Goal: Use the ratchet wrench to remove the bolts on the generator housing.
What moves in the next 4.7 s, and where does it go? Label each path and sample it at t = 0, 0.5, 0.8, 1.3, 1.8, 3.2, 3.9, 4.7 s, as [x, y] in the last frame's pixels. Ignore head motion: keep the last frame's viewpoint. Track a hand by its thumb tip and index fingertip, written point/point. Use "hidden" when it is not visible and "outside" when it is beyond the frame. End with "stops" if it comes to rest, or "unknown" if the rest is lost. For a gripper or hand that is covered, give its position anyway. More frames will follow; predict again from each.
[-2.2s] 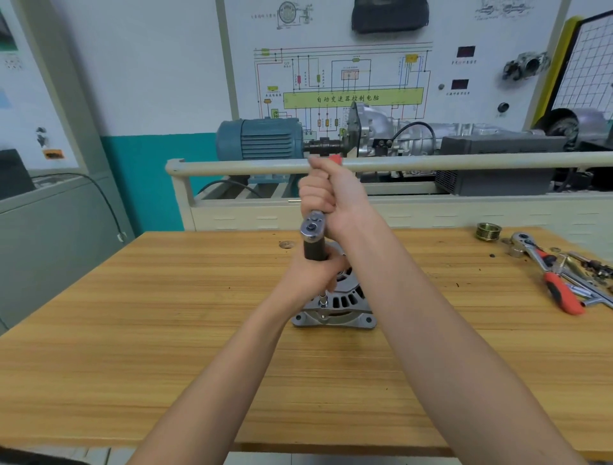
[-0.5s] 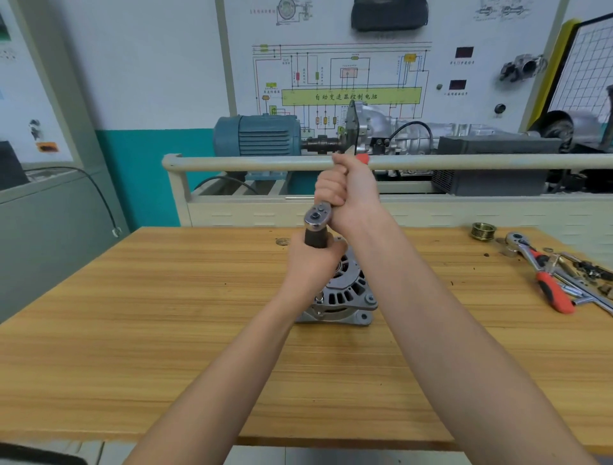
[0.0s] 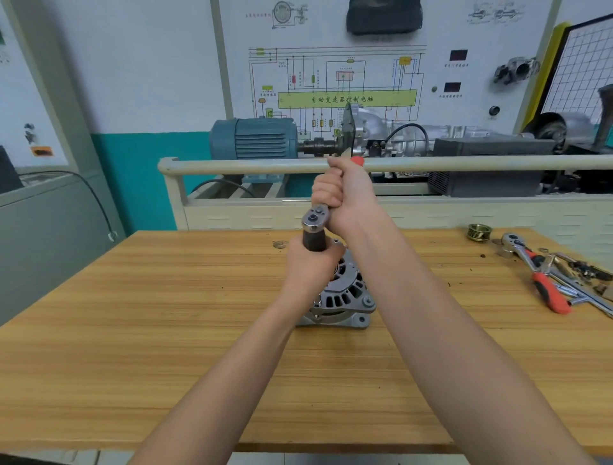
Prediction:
red-handled ratchet wrench with black socket driver: [315, 219] [314, 218] [320, 227] [321, 231] [328, 232] [326, 224] [342, 231] [324, 224]
left hand: [337, 249]/[328, 254] [335, 248]/[328, 253] [351, 272]/[327, 276] [354, 277]/[327, 278] [359, 274]/[334, 278] [354, 258]/[335, 264] [368, 269]/[347, 273] [351, 252]/[338, 260]
right hand: [321, 158]/[338, 173] [335, 159]/[348, 177] [305, 163]/[334, 179] [298, 163]/[325, 179] [306, 164]/[331, 182] [330, 161]/[350, 180] [323, 163]/[349, 183] [332, 162]/[352, 181]

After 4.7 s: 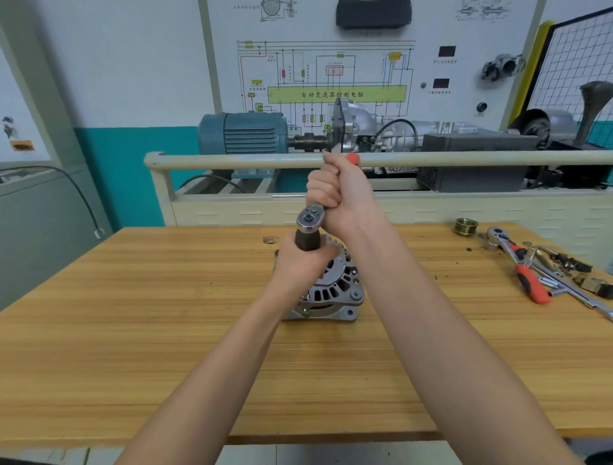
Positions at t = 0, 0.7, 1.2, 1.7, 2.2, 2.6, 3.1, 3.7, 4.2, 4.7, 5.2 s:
left hand: [338, 246]/[324, 253] [343, 269]/[319, 271] [340, 267]/[317, 268] [348, 268]/[325, 268] [344, 257]/[326, 261] [333, 240]/[321, 246] [332, 242]/[321, 249] [341, 260]/[323, 262] [339, 254]/[322, 259] [333, 250]/[319, 256] [331, 243]/[320, 249]
right hand: [318, 156]/[337, 175] [286, 158]/[314, 173] [290, 156]/[316, 174] [298, 155]/[324, 174] [308, 154]/[332, 174] [324, 156]/[341, 174] [329, 156]/[344, 174] [305, 156]/[330, 171] [310, 154]/[333, 170] [312, 155]/[334, 171] [327, 155]/[342, 173]

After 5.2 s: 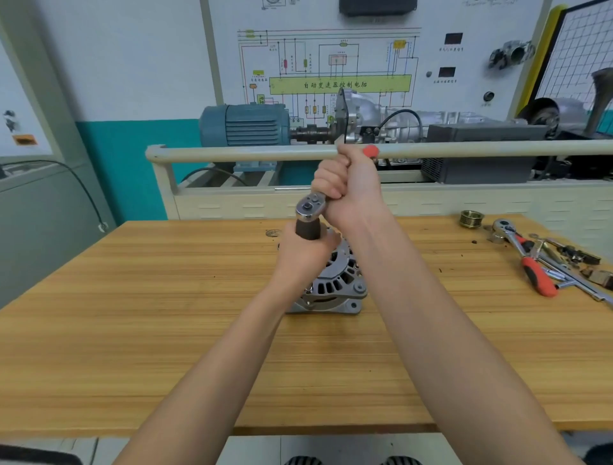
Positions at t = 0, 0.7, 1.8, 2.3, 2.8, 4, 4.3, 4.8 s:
red-handled ratchet wrench with black socket driver: [310, 206] [327, 216] [314, 222] [315, 222] [309, 215] [293, 176] [267, 174] [264, 235]
left hand: [334, 236]/[323, 242] [357, 266]/[332, 265] [349, 270]/[324, 270] [347, 273]/[322, 272] [347, 258]/[323, 262] [330, 205]/[313, 218] [302, 207]/[284, 219] [295, 269]/[281, 274]
right hand: [331, 145]/[346, 164] [299, 149]/[327, 166] [289, 152]/[318, 167] [293, 149]/[320, 166] [301, 147]/[327, 164] [341, 105]/[344, 131] [313, 148]/[306, 154] [304, 292]/[307, 279]

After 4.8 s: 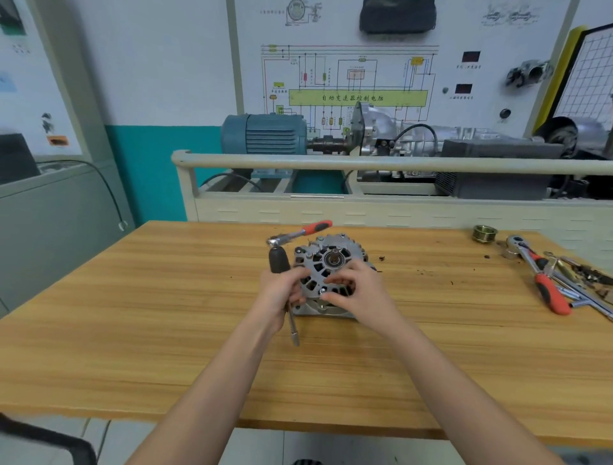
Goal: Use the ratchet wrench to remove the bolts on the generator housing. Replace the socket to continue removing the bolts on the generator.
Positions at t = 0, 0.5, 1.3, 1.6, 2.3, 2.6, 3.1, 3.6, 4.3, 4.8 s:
red-handled ratchet wrench with black socket driver: [284, 239] [290, 245] [290, 246] [297, 246] [300, 243] [300, 243] [298, 244] [293, 241] [312, 177] [345, 189]
silver generator housing: [331, 275] [331, 275] [331, 275] [331, 275] [331, 275] [331, 275] [336, 277] [334, 279] [332, 289] [327, 288]
long silver bolt: [324, 292] [320, 294] [319, 277] [349, 267] [393, 302] stops
left hand: [311, 272]/[298, 276] [312, 279]/[301, 279] [312, 279]/[302, 279] [316, 278]/[306, 280] [313, 280]/[305, 280] [312, 281]/[305, 281] [311, 279]/[305, 281] [306, 275]/[298, 275] [338, 209]/[318, 224] [372, 216]/[355, 237]
right hand: [319, 295]/[322, 283] [320, 292]/[318, 290] [325, 261]/[318, 261] [356, 254]/[355, 247] [391, 314]/[392, 311] [389, 311]/[392, 306] [346, 245]/[343, 230] [350, 242]/[344, 234] [330, 244]/[321, 248] [349, 246]/[348, 253]

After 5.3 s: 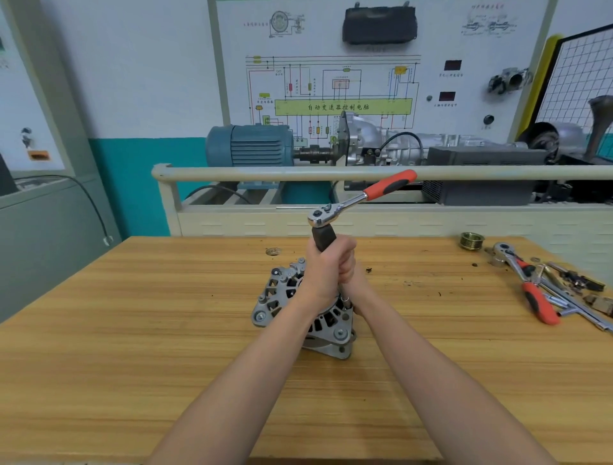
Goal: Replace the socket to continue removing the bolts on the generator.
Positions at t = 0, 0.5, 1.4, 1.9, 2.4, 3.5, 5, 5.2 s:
red-handled ratchet wrench with black socket driver: [329, 213] [290, 216] [288, 220] [287, 217] [277, 226] [290, 233] [295, 230] [297, 224]
left hand: [356, 241]/[338, 262] [320, 247]/[299, 266] [319, 250]/[299, 272] [321, 246]/[303, 271] [315, 250]/[305, 270] [325, 249]/[310, 262] [334, 256]/[308, 272] [335, 248]/[307, 266]
right hand: [329, 262]/[333, 272] [323, 260]/[322, 258] [309, 265]/[307, 259] [310, 266]/[307, 260] [306, 262]/[308, 257] [376, 187]/[379, 248] [357, 158]/[385, 190] [346, 155]/[372, 181]

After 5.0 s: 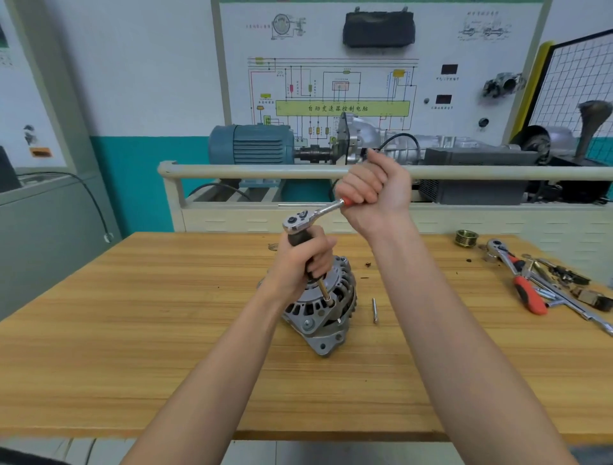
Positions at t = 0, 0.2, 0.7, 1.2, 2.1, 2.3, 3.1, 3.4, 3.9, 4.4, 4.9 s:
red-handled ratchet wrench with black socket driver: [305, 220] [306, 215] [298, 226] [310, 219] [313, 226] [309, 226] [304, 228] [309, 225] [306, 218] [296, 218] [290, 227]
left hand: [340, 244]/[316, 258] [340, 238]/[316, 253] [331, 241]/[313, 254] [337, 241]/[322, 253] [340, 248]/[330, 259] [351, 256]/[332, 266] [350, 262]/[323, 269] [340, 254]/[329, 258] [337, 253]/[323, 254] [334, 256]/[311, 259] [326, 260]/[307, 266]
right hand: [362, 154]/[388, 183] [351, 152]/[375, 175] [384, 169]/[394, 218] [353, 162]/[356, 185] [351, 162]/[362, 187] [312, 164]/[335, 177] [281, 168]/[306, 180] [336, 159]/[345, 178] [308, 162]/[330, 176] [310, 161]/[326, 176] [320, 158]/[329, 180]

